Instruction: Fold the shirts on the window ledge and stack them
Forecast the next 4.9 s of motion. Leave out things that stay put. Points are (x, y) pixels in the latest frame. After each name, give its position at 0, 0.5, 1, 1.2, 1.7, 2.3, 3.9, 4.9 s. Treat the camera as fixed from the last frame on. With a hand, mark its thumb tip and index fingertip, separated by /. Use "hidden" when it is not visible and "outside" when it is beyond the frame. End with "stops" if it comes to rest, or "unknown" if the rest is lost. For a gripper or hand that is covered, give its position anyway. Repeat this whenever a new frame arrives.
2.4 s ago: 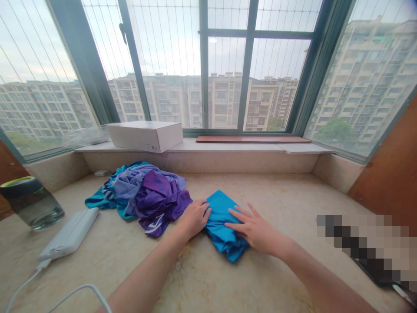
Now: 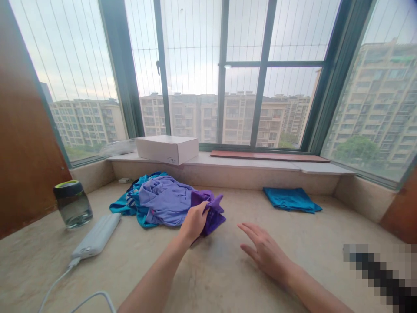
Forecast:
dark purple shirt with pink striped sleeve: (208, 211) (254, 240) (241, 228) (241, 227) (256, 225) (250, 261) (233, 248) (250, 238)
left hand: (210, 208)/(214, 205) (217, 205)/(216, 192) (224, 226)/(228, 214) (229, 257)/(237, 231) (219, 209)/(222, 212) (224, 210)/(222, 203) (203, 196)/(201, 198) unknown
right hand: (243, 247)/(238, 227) (263, 217)/(265, 230) (264, 243)/(255, 222) (266, 261)/(251, 239) (284, 204)/(274, 206) (257, 224)/(250, 223) (285, 153)/(274, 161) (301, 302)/(288, 291)

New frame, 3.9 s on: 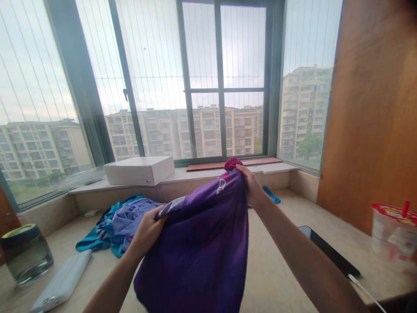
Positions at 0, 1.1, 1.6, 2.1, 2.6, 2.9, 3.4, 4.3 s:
dark purple shirt with pink striped sleeve: (202, 248) (224, 240) (219, 278) (221, 276) (223, 261) (226, 263) (222, 262) (226, 263)
right hand: (233, 166)/(227, 173) (262, 279)/(255, 275) (258, 287)/(253, 285) (237, 244)/(234, 244) (236, 224)/(237, 216) (245, 221)/(243, 215) (230, 230)/(225, 231) unknown

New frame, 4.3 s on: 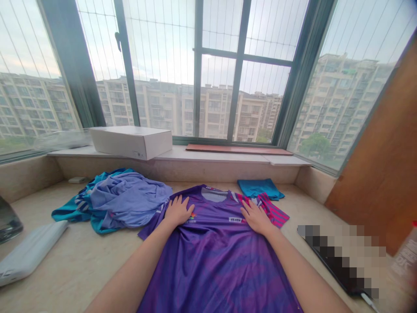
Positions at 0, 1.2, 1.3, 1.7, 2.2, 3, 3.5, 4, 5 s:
dark purple shirt with pink striped sleeve: (216, 252) (211, 256) (210, 257) (208, 261) (206, 257) (202, 264) (203, 263) (206, 261) (205, 265)
left hand: (194, 206)/(188, 198) (187, 218)/(188, 210) (185, 217)/(186, 210) (183, 219)/(183, 210) (169, 217)/(165, 203) (162, 218)/(164, 216) (156, 203)/(159, 204) (176, 209)/(175, 201) (172, 206)/(172, 204)

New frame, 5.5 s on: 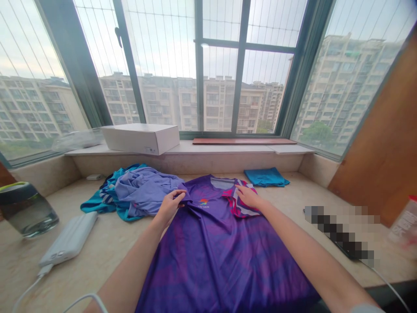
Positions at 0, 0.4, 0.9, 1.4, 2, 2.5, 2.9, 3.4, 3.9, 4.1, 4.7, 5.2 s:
dark purple shirt with pink striped sleeve: (220, 243) (221, 244) (224, 246) (225, 245) (223, 243) (226, 244) (224, 243) (225, 241) (227, 243) (229, 244) (228, 244) (227, 237)
left hand: (188, 194)/(187, 193) (187, 194)/(186, 192) (167, 196)/(174, 194) (155, 189)/(158, 183) (167, 187)/(161, 191) (197, 208)/(197, 202) (205, 208)/(207, 202) (214, 205)/(210, 195) (210, 204)/(208, 196) (211, 204)/(209, 197) (219, 220)/(214, 202) (212, 198)/(214, 196)
right hand: (235, 191)/(233, 186) (235, 191)/(239, 185) (233, 201)/(235, 192) (234, 207)/(235, 197) (234, 204)/(236, 195) (234, 204)/(236, 194) (235, 203)/(236, 195) (234, 205)/(235, 195) (239, 200)/(241, 192) (240, 199)/(242, 191) (233, 203)/(235, 194) (232, 205)/(233, 195)

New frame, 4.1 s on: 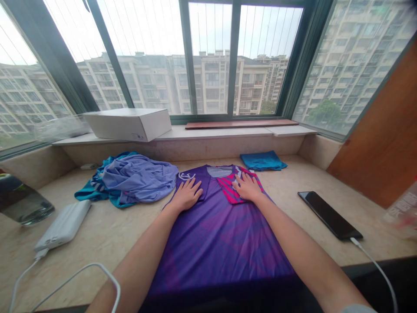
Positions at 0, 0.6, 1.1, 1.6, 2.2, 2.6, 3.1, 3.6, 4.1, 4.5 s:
dark purple shirt with pink striped sleeve: (220, 226) (218, 226) (217, 220) (219, 221) (219, 223) (219, 240) (216, 224) (219, 207) (219, 218) (218, 220)
left hand: (202, 190)/(201, 182) (209, 204)/(205, 187) (202, 184)/(205, 181) (206, 191)/(206, 184) (199, 184)/(200, 179) (193, 211)/(197, 197) (196, 194)/(194, 184) (199, 179)/(198, 172) (196, 191)/(197, 182) (148, 303)/(169, 265)
right hand: (233, 183)/(236, 175) (225, 188)/(228, 178) (223, 189)/(226, 180) (224, 189)/(226, 179) (227, 185)/(227, 178) (258, 210)/(250, 204) (231, 192)/(230, 183) (231, 178)/(230, 171) (236, 184)/(233, 177) (302, 287)/(285, 265)

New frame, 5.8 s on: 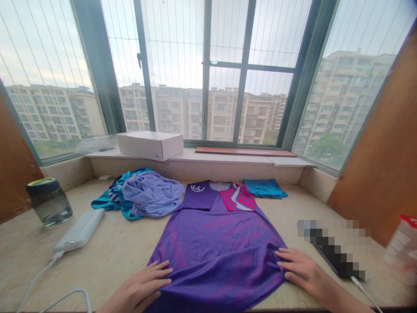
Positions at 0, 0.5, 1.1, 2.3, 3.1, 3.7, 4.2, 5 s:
dark purple shirt with pink striped sleeve: (218, 239) (220, 251) (217, 250) (217, 218) (216, 207) (224, 242) (210, 238) (216, 242)
left hand: (159, 293)/(174, 284) (135, 259)/(142, 262) (159, 264)/(170, 245) (185, 198)/(187, 193) (177, 220)/(183, 222) (177, 187)/(178, 186) (183, 231)/(188, 222) (181, 259)/(185, 241)
right hand: (285, 276)/(275, 269) (324, 272)/(313, 283) (274, 245)/(269, 235) (254, 202)/(253, 197) (261, 217)/(256, 217) (269, 180)/(265, 179) (241, 237)/(238, 223) (229, 273)/(219, 247)

